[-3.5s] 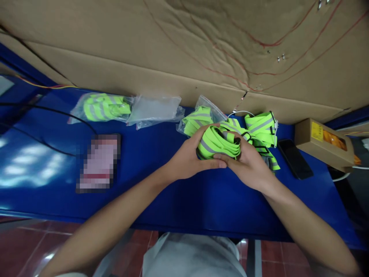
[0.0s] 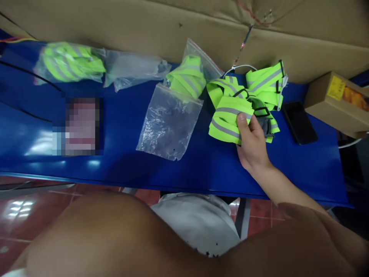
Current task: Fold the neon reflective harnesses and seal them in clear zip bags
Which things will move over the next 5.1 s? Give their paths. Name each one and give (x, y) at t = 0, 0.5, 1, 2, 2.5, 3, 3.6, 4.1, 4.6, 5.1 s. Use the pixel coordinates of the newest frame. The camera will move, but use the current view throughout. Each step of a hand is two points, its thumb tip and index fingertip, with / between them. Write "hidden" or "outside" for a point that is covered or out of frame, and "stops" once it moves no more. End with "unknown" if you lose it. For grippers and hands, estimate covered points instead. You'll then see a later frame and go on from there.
folded neon reflective harness: (231, 120) (234, 121) (234, 121) (222, 130) (234, 146) (226, 151) (224, 159) (219, 155) (217, 140) (214, 137)
clear zip bag: (170, 123) (170, 123) (170, 123) (166, 139) (185, 127) (179, 129) (174, 137) (175, 137) (165, 128) (167, 131)
right hand: (243, 114)/(238, 107) (242, 113)/(237, 105) (245, 112)/(238, 105) (233, 120)/(229, 112) (231, 136)/(225, 122) (222, 137)/(219, 132) (220, 139)/(218, 140) (225, 133)/(224, 126) (214, 142)/(217, 124) (212, 138)/(221, 125)

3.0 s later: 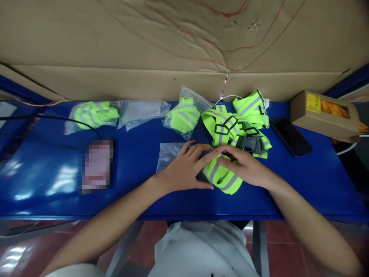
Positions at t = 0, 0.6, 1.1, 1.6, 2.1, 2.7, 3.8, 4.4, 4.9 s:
folded neon reflective harness: (224, 173) (224, 181) (218, 178) (214, 164) (211, 162) (209, 169) (173, 163) (176, 153) (190, 157)
clear zip bag: (179, 160) (175, 167) (177, 167) (167, 160) (169, 163) (171, 166) (161, 165) (179, 155) (187, 155)
left hand: (215, 190)/(221, 149) (219, 199)/(223, 151) (217, 191)/(225, 152) (208, 171)/(219, 145) (212, 173)/(216, 140) (215, 179)/(223, 145) (210, 169)/(223, 146) (206, 187)/(236, 170) (195, 175)/(203, 143)
right hand: (218, 160)/(215, 155) (217, 163)/(215, 163) (220, 157)/(218, 151) (211, 166)/(212, 149) (208, 164)/(215, 150) (213, 166)/(209, 158) (205, 190)/(198, 172) (198, 204)/(193, 184) (203, 180)/(199, 166)

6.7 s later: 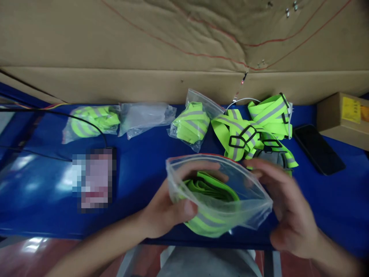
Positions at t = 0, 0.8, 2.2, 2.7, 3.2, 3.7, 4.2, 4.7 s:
folded neon reflective harness: (209, 203) (215, 210) (220, 217) (215, 234) (215, 233) (215, 233) (217, 233) (226, 203)
clear zip bag: (216, 196) (214, 202) (219, 210) (213, 228) (213, 228) (212, 229) (215, 229) (229, 199)
left hand: (203, 214)/(221, 172) (210, 169)/(227, 169) (215, 181)/(225, 184) (219, 192)/(230, 200) (218, 190)/(223, 193) (217, 188)/(220, 194) (217, 193)/(222, 200) (224, 226)/(224, 170)

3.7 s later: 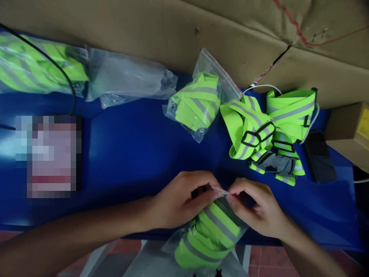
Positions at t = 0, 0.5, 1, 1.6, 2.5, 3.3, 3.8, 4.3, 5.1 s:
folded neon reflective harness: (210, 237) (212, 237) (227, 207) (189, 116) (155, 81) stops
clear zip bag: (208, 232) (211, 233) (231, 203) (195, 102) (157, 77) stops
neon harness with black buckle: (261, 140) (261, 140) (261, 140) (261, 140) (261, 140) (265, 145) (203, 172) (193, 168) (205, 165)
left hand: (223, 193)/(223, 198) (221, 199)/(224, 205) (229, 241)/(233, 172) (178, 101)/(162, 69) (122, 99)/(132, 64) (188, 156)/(203, 153) (202, 233)/(226, 164) (178, 224)/(193, 183) (126, 173)/(136, 151)

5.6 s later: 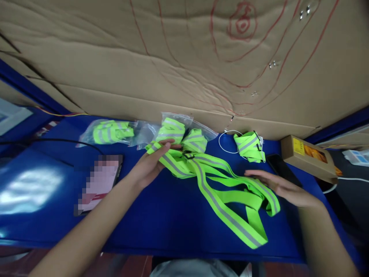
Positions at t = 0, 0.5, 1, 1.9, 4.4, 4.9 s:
neon harness with black buckle: (216, 181) (206, 181) (191, 188) (182, 186) hidden hidden
left hand: (172, 144)/(174, 140) (157, 150)/(135, 115) (241, 231)/(255, 216) (223, 200)/(223, 192) unknown
right hand: (268, 186)/(247, 173) (253, 187)/(248, 170) (246, 174)/(238, 168) (228, 203)/(223, 179) unknown

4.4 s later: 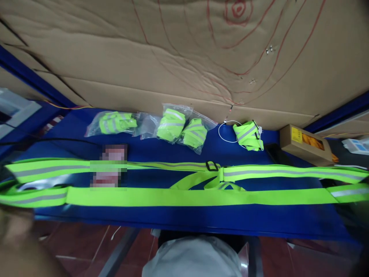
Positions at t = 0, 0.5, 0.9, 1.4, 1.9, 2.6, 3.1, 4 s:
neon harness with black buckle: hidden hidden hidden (224, 180) (221, 181) (223, 185) (231, 188) (222, 193)

